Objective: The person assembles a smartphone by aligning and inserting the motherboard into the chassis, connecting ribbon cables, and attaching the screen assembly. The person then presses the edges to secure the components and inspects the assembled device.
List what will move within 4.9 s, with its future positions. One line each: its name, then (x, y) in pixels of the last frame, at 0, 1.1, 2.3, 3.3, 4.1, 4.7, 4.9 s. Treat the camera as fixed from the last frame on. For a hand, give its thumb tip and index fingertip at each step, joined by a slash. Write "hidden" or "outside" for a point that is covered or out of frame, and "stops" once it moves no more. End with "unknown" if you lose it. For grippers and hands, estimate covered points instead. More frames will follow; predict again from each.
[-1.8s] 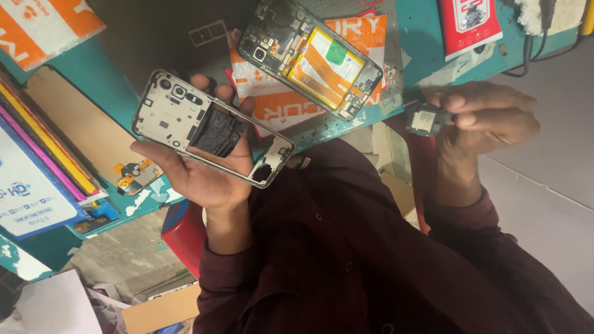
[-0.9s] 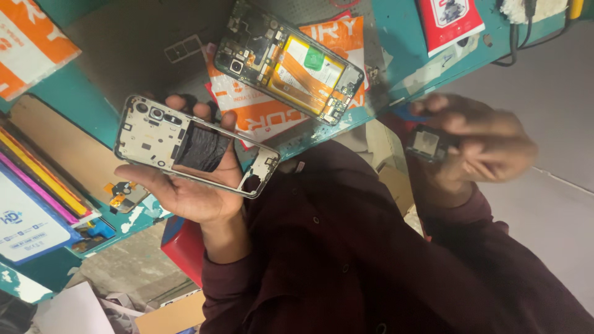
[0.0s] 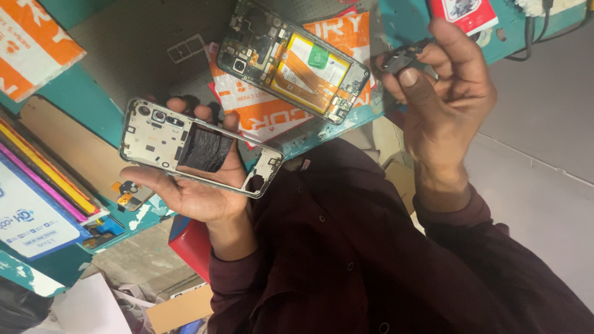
silver phone housing frame with black film patch: (200, 148) (195, 149) (193, 151) (192, 146) (192, 146) (140, 166) (100, 167)
small black speaker module with silver plate: (401, 60) (360, 77) (354, 73) (382, 72) (391, 66) (443, 42) (448, 31)
left hand: (125, 176)/(154, 117) (126, 180)/(151, 115) (123, 182)/(151, 117) (126, 176)/(148, 107) (126, 178)/(147, 111) (73, 184)/(99, 116) (27, 166)/(69, 102)
right hand: (407, 68)/(436, 25) (370, 83)/(371, 89) (364, 93)/(359, 75) (402, 58)/(401, 53) (391, 76)/(403, 48) (441, 64)/(449, 43) (452, 58)/(453, 56)

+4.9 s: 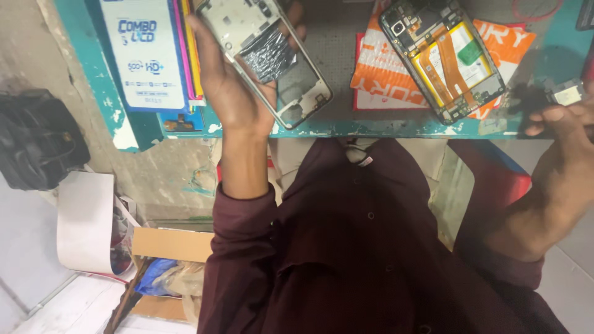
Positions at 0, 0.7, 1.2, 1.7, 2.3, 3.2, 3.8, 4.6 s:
silver phone housing frame with black film patch: (265, 51) (284, 50) stops
small black speaker module with silver plate: (564, 95) (577, 95) (541, 99) (502, 96) (490, 98) (526, 91) (513, 96) (472, 134)
left hand: (189, 27)/outside (244, 7)/(263, 18) (208, 16)/(226, 45) (237, 64)/(230, 39) (435, 128)/(434, 82) (418, 126)/(450, 59) (445, 119)/(448, 88) (464, 139)/(475, 110)
right hand: (555, 120)/(556, 119) (562, 121)/(553, 124) (540, 111)/(567, 94) (511, 101)/(518, 76) (501, 100)/(505, 81) (527, 100)/(547, 81) (507, 106)/(532, 85) (471, 145)/(495, 142)

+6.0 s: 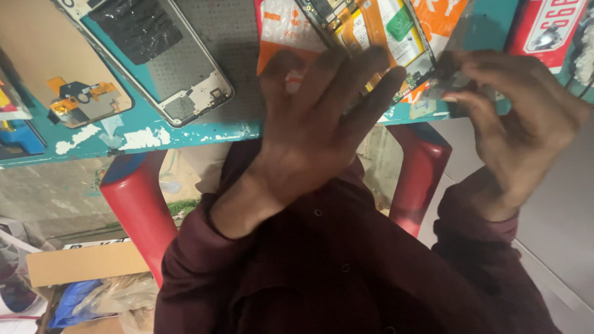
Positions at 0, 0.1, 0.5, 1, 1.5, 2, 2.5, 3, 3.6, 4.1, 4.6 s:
open phone body with yellow-edged battery and orange ribbon cables: (367, 23) (367, 23) (393, 26) (400, 46) (397, 43) (396, 43) (363, 33) (362, 28) (363, 20) (371, 13) (374, 13)
small black speaker module with silver plate: (444, 69) (431, 70) (421, 70) (413, 76) (424, 73) (414, 83) (413, 75) (406, 76) (403, 74) (395, 73) (398, 71)
left hand: (363, 98)/(391, 74) (371, 81)/(387, 62) (375, 80)/(379, 69) (377, 75)/(381, 59) (374, 78)/(382, 60) (370, 86)/(375, 65) (356, 125)/(360, 93) (353, 114)/(360, 91) (350, 109)/(360, 91) (338, 109)/(348, 92) (342, 96)/(353, 82)
right hand: (446, 94)/(468, 70) (438, 95)/(458, 70) (434, 92)/(435, 62) (428, 94)/(430, 70) (434, 85)/(443, 70) (418, 97)/(421, 81) (412, 87)/(413, 76) (404, 92)/(411, 82) (396, 88)/(403, 82) (390, 82)/(400, 86) (407, 68)/(413, 77)

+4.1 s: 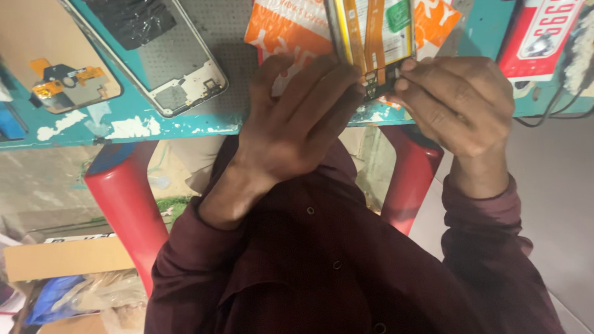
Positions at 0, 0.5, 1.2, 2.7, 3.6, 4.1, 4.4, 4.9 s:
open phone body with yellow-edged battery and orange ribbon cables: (371, 14) (376, 14) (379, 3) (439, 15) (446, 18) (436, 18) outside outside
small black speaker module with silver plate: (394, 72) (396, 70) (406, 66) (418, 109) (424, 116) (419, 129) (380, 115) (397, 112)
left hand: (338, 106)/(349, 89) (342, 94)/(354, 79) (349, 114)/(333, 75) (379, 121)/(391, 103) (386, 126)/(396, 116) (378, 140)/(387, 117) (359, 127)/(364, 109) (217, 70)/(220, 58)
right hand: (389, 81)/(398, 85) (405, 67)/(410, 76) (406, 66)/(413, 75) (435, 103)/(451, 67) (455, 113)/(462, 79) (424, 117)/(440, 62) (392, 102)/(412, 49) (407, 105)/(407, 42)

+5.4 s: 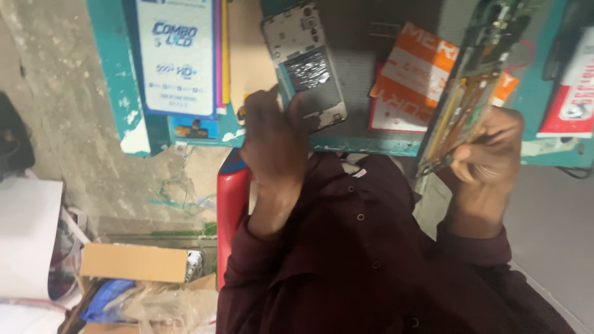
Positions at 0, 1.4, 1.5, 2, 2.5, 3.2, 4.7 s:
silver phone housing frame with black film patch: (304, 69) (337, 60) (341, 62) (347, 65) (346, 68) (329, 78) (344, 82)
open phone body with yellow-edged battery and orange ribbon cables: (469, 83) (384, 61) (379, 59) (377, 56) (372, 52) (367, 59) (476, 65)
small black speaker module with silver plate: (445, 161) (387, 130) (384, 130) (383, 122) hidden hidden (479, 134)
left hand: (299, 97)/(275, 88) (348, 105)/(330, 80) (353, 108)/(333, 81) (363, 106)/(326, 65) (366, 104)/(332, 55) (324, 72)/(301, 36) (318, 61)/(325, 31)
right hand: (464, 153)/(460, 119) (395, 124)/(404, 83) (392, 121)/(400, 77) (390, 118)/(401, 75) (383, 115)/(389, 74) (370, 117)/(380, 76) (487, 120)/(507, 80)

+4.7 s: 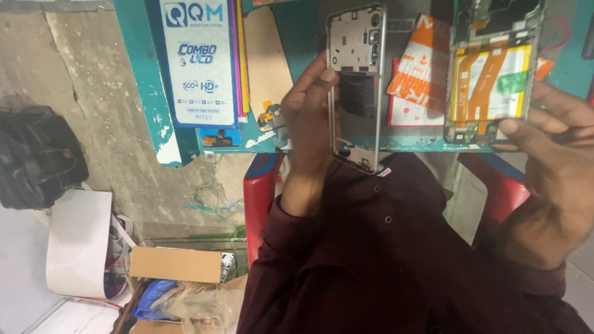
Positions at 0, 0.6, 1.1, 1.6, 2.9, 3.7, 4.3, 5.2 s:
silver phone housing frame with black film patch: (356, 90) (370, 83) (401, 83) (431, 89) (414, 118) (417, 114) (421, 126) (380, 125)
open phone body with yellow-edged battery and orange ribbon cables: (492, 63) (462, 71) (451, 68) (458, 64) stops
small black speaker module with silver plate: (499, 133) (481, 132) (475, 121) hidden hidden hidden hidden hidden
left hand: (331, 73)/(336, 43) (351, 68)/(356, 40) (378, 70)/(380, 46) (403, 78)/(411, 47) (379, 99)/(390, 79) (372, 91)/(363, 40) (343, 71)/(394, 60) (325, 92)/(389, 91)
right hand: (506, 119)/(526, 76) (491, 125)/(502, 90) (481, 115)/(497, 84) (508, 125)/(525, 86) (435, 146)/(443, 121) (437, 139)/(440, 112) (439, 147)/(450, 121) (453, 145)/(447, 121)

